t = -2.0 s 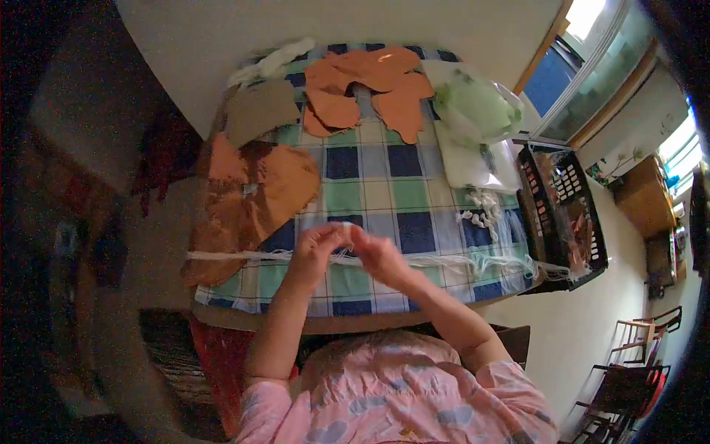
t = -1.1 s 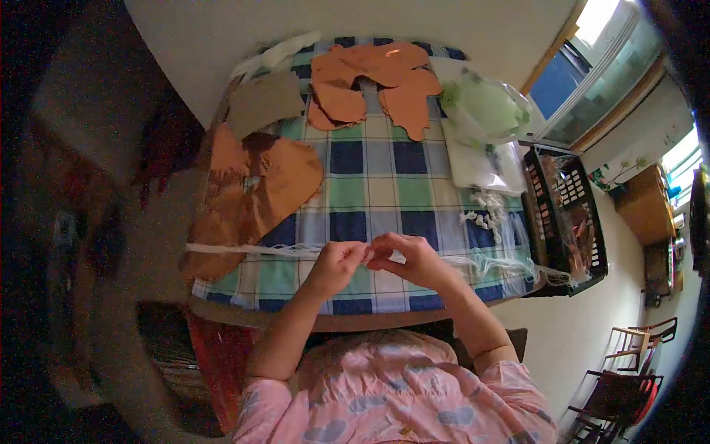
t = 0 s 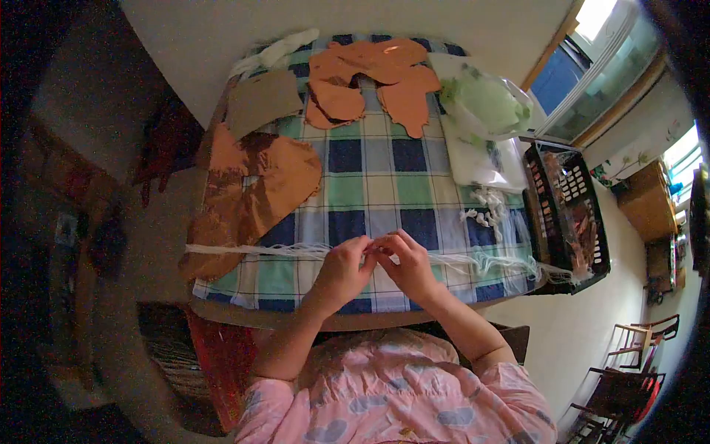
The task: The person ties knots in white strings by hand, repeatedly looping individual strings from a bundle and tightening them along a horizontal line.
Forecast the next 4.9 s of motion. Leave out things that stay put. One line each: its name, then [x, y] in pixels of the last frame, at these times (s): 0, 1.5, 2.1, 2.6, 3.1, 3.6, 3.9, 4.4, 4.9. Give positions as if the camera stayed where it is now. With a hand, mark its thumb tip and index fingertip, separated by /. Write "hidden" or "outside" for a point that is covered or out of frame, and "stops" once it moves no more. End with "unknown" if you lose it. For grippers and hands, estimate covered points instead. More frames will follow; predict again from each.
bundle of long white strings: [393, 258] [393, 258] [393, 258] [393, 258] [393, 258] [393, 258] [440, 252] [397, 257] [379, 255]
single white string: [372, 246] [381, 254] [380, 247] [379, 256] [390, 242] [509, 222] [506, 229] hidden hidden
left hand: [370, 257]/[372, 247] [369, 258]/[370, 250] [369, 259]/[370, 254] [372, 258]/[373, 257] [383, 255]/[379, 249] [399, 260]/[404, 251] [381, 256]/[386, 249] [327, 253]/[324, 244] [237, 224]/[233, 227]
right hand: [377, 255]/[377, 245] [392, 254]/[395, 252] [387, 273]/[386, 269] [387, 272]/[388, 268] [389, 253]/[390, 251] [511, 223]/[512, 221] [511, 227]/[511, 223] [463, 253]/[465, 246] [414, 256]/[414, 251]

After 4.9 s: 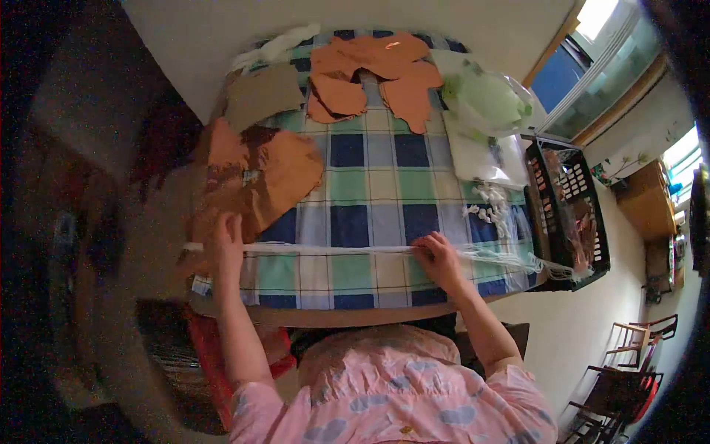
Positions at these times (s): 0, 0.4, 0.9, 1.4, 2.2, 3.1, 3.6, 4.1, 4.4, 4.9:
bundle of long white strings: [383, 250] [378, 246] [405, 243] stops
single white string: hidden hidden hidden [407, 235] [393, 219] [364, 219] [339, 226] [329, 239] [340, 234] [345, 221]
left hand: [238, 219]/[234, 222] [362, 253]/[361, 248] [395, 248]/[393, 242] [402, 236]/[405, 229] [371, 220]/[378, 202] [300, 202]/[297, 211] [262, 214]/[273, 213] [255, 244]/[271, 235] [312, 236]/[308, 230] [338, 229]/[341, 223]
right hand: [417, 251]/[417, 246] [420, 244]/[421, 240] [420, 243]/[421, 238] [401, 244]/[405, 225] [400, 237]/[395, 234] [402, 240]/[403, 241] [403, 242]/[403, 242] [405, 242]/[404, 241] [408, 242]/[408, 243] [410, 243]/[411, 247]

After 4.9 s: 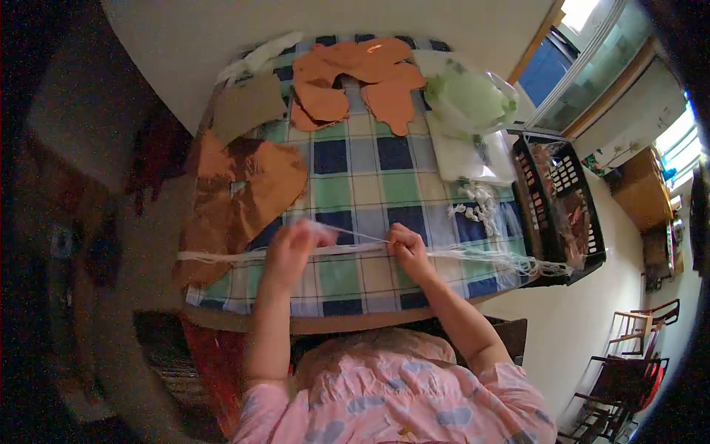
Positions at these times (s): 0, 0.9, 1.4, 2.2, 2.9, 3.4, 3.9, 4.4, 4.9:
single white string: [328, 228] [375, 217] [369, 228] [368, 241] [376, 246] [380, 257] [370, 241] [371, 250] [383, 270]
left hand: [321, 236]/[324, 230] [360, 213]/[373, 232] [368, 232]/[374, 237] [370, 239]/[375, 251] [375, 245]/[381, 256] [379, 263]/[379, 268] [372, 246]/[372, 247] [356, 240]/[363, 238] [373, 289]/[373, 283]
right hand: [395, 246]/[396, 251] [393, 225]/[395, 231] [378, 231]/[382, 228] [391, 228]/[391, 224] [398, 238]/[400, 232] [394, 256]/[394, 252] [381, 253]/[380, 242] [386, 261]/[385, 255] [391, 267]/[390, 267]

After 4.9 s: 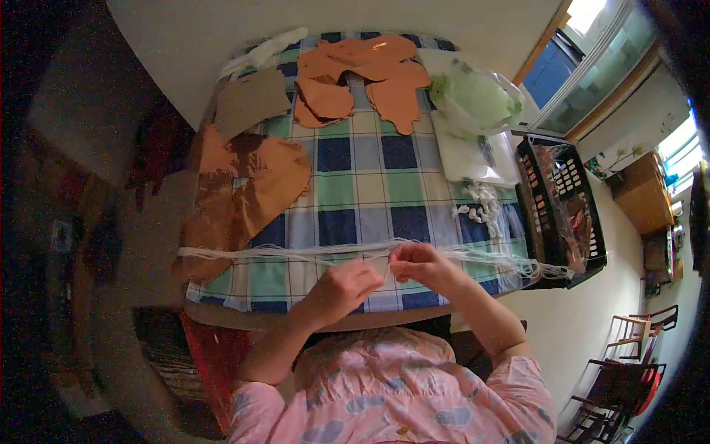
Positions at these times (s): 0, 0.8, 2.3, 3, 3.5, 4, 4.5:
single white string: [386, 270] [378, 266] [381, 268] [381, 241] [468, 240] [499, 231] hidden
left hand: [375, 289]/[376, 283] [370, 266]/[371, 264] [375, 272]/[375, 269] [379, 252]/[378, 244] [410, 278]/[421, 265] [361, 260]/[363, 255] [358, 261]/[356, 259]
right hand: [394, 267]/[393, 267] [394, 273]/[394, 270] [387, 266]/[387, 260] [386, 250]/[380, 250] [467, 245]/[471, 241] [495, 228]/[497, 225] [405, 244]/[407, 241]

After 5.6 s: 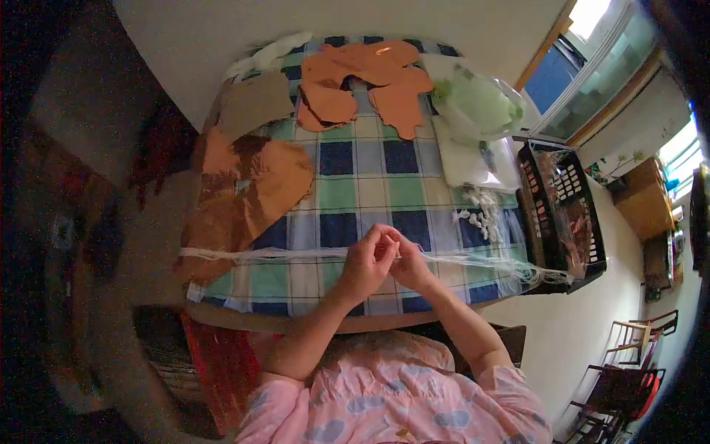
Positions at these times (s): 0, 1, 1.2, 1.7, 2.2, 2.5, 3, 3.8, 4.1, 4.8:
single white string: [395, 246] [341, 225] [343, 225] [340, 219] [360, 249] [362, 245] [342, 221] [362, 249] [368, 259] [378, 267]
left hand: [395, 245]/[395, 237] [306, 212]/[303, 214] [278, 206]/[286, 221] [328, 219]/[318, 218] [356, 260]/[354, 270] [363, 250]/[358, 250] [347, 228]/[356, 235] [356, 264]/[368, 254] [365, 269]/[378, 260] [374, 270]/[378, 280]
right hand: [381, 262]/[380, 238] [375, 241]/[363, 248] [378, 239]/[367, 249] [379, 233]/[381, 250] [376, 239]/[372, 251] [373, 243]/[367, 250] [359, 244]/[357, 245] [374, 264]/[372, 259] [385, 265]/[382, 259] [390, 278]/[386, 263]

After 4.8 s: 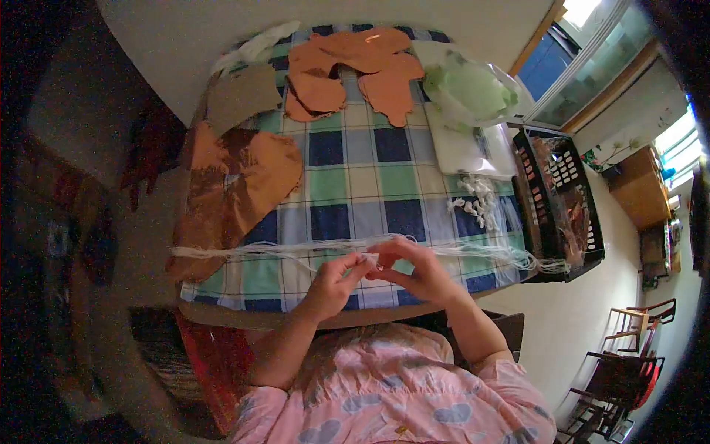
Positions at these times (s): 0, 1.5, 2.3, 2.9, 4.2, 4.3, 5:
single white string: [371, 260] [364, 267] [383, 285] [359, 270] [367, 278] [376, 274] [384, 254]
left hand: [367, 263]/[371, 273] [360, 261]/[365, 269] [367, 301]/[379, 290] [356, 271]/[356, 268] [366, 275]/[363, 273] [371, 279]/[369, 275] [380, 260]/[379, 255]
right hand: [384, 271]/[378, 255] [375, 282]/[373, 272] [387, 281]/[384, 282] [380, 296]/[378, 293] [375, 291]/[375, 287] [381, 272]/[383, 267] [388, 257]/[380, 257]

